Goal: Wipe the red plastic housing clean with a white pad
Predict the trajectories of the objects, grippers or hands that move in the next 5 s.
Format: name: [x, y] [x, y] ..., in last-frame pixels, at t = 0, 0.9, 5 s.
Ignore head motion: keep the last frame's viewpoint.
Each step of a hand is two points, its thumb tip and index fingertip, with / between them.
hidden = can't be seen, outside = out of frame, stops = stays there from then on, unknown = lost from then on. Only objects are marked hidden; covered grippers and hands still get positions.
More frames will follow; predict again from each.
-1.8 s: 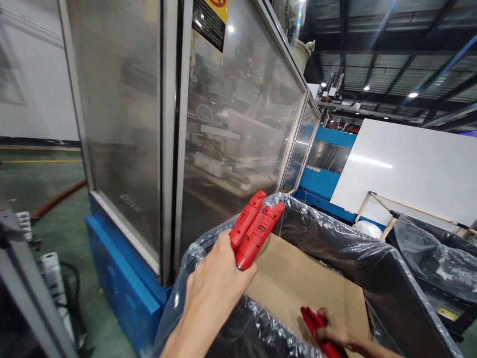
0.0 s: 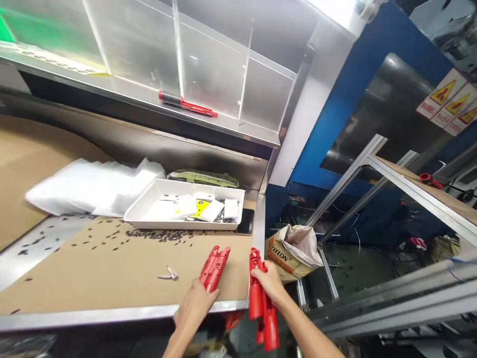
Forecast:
bunch of red plastic housings: [262, 300] [230, 265] hidden
right hand: [252, 263]/[255, 269] [220, 295]/[234, 265] unknown

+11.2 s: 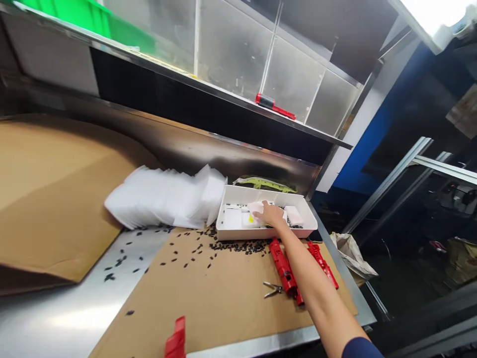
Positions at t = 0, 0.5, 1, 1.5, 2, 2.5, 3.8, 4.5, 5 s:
red housing with black collar: hidden hidden hidden outside outside [202, 354] hidden [199, 354] outside
white wiping pad: [257, 208] [273, 261] outside [219, 345] [228, 296] [223, 297] [227, 295] [222, 288] [231, 316]
right hand: [257, 211]/[263, 206] [281, 249]/[269, 237] outside/[209, 343] outside/[206, 351] [219, 346]/[205, 332] [217, 343]/[203, 342] [218, 339]/[205, 328] [215, 320]/[205, 307] [227, 310]/[216, 302]

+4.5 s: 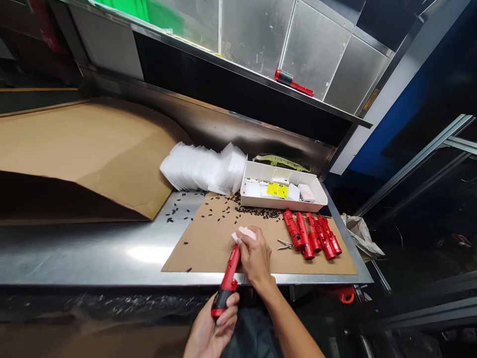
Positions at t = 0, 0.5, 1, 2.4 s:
red housing with black collar: [229, 276] [234, 287] stops
white wiping pad: [244, 236] [251, 256] stops
left hand: [227, 300]/[224, 304] [222, 289]/[223, 295] [235, 297]/[233, 305] [232, 295]/[226, 280]
right hand: [239, 257]/[232, 249] [248, 254]/[239, 248] [245, 269]/[237, 261] [248, 257]/[242, 247]

